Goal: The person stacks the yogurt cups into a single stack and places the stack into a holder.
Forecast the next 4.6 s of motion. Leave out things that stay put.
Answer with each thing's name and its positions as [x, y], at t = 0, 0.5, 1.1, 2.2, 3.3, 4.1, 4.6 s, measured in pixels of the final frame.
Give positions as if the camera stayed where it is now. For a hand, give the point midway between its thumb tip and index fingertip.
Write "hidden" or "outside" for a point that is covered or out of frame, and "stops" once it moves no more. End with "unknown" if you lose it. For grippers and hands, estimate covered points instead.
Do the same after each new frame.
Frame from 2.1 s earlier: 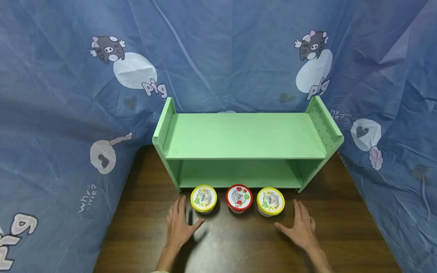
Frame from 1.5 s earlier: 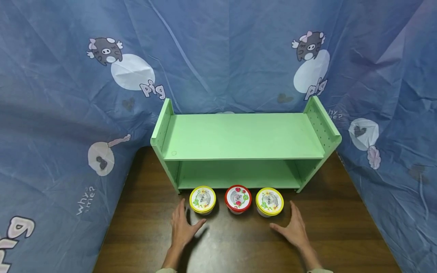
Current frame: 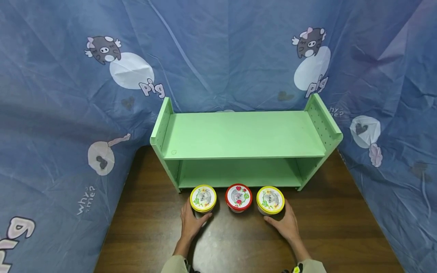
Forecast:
yogurt cup with yellow lid: [270, 202] [270, 202] [270, 202] [272, 202] [271, 197] [267, 193] [263, 192]
right hand: [271, 204] [268, 202] [266, 202] [269, 202] [267, 197] [263, 194] [259, 192]

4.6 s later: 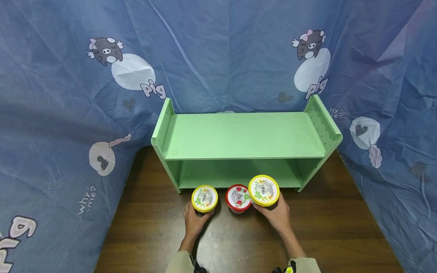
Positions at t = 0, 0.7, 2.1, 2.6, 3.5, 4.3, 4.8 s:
yogurt cup with yellow lid: [264, 193] [256, 190] [243, 191] stops
right hand: [259, 193] [253, 191] [241, 192] stops

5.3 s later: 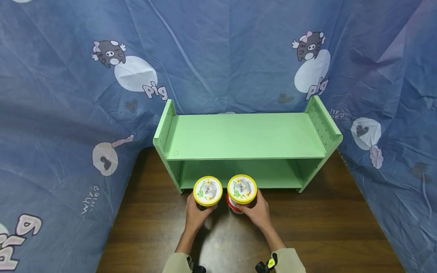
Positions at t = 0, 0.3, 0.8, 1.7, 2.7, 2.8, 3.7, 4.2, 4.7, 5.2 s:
yogurt cup with yellow lid: [208, 193] [208, 191] [209, 188] [212, 182] [230, 180] [232, 180] [240, 180] stops
left hand: [207, 193] [207, 192] [208, 188] [212, 184] [228, 181] [230, 181] [237, 181] stops

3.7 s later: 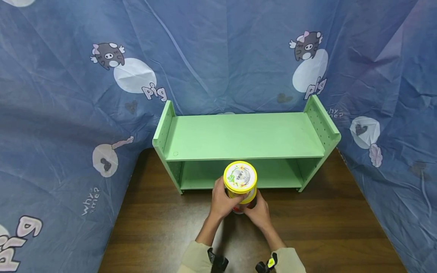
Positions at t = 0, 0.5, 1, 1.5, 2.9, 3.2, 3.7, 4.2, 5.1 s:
left hand: [237, 181] [237, 182] [237, 181] [237, 181] [232, 188] [232, 190] [230, 192] [230, 194] [231, 197]
right hand: [241, 193] [241, 193] [241, 193] [242, 193] [249, 191] [252, 190] [258, 187] [265, 184] [278, 175]

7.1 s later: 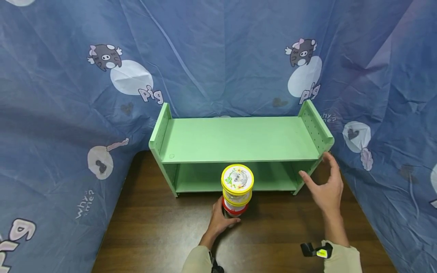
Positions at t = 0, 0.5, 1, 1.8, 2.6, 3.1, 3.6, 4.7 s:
right hand: [307, 161] [311, 156] [311, 150] [310, 145] stops

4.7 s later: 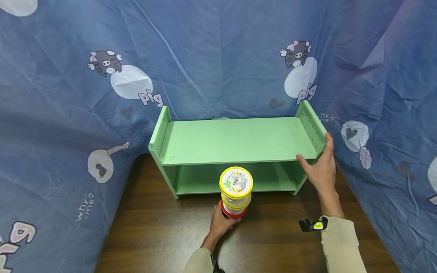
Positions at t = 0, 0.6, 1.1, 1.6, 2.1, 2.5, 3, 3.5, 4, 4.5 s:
yogurt cup with yellow lid: [236, 187] [237, 186] [237, 184] [239, 181] [241, 176] [242, 169] [242, 160] [243, 153] [241, 142] [238, 130]
yogurt cup with yellow lid: [236, 202] [237, 202] [237, 202] [239, 199] [240, 195] [241, 191] [240, 184] [242, 178] [241, 170] [238, 159]
yogurt cup with red lid: [234, 214] [235, 215] [235, 214] [236, 212] [238, 208] [238, 205] [237, 199] [238, 194] [238, 187] [236, 178]
left hand: [232, 205] [232, 204] [233, 203] [234, 200] [235, 197] [236, 195] [236, 189] [237, 185] [237, 181] [235, 173]

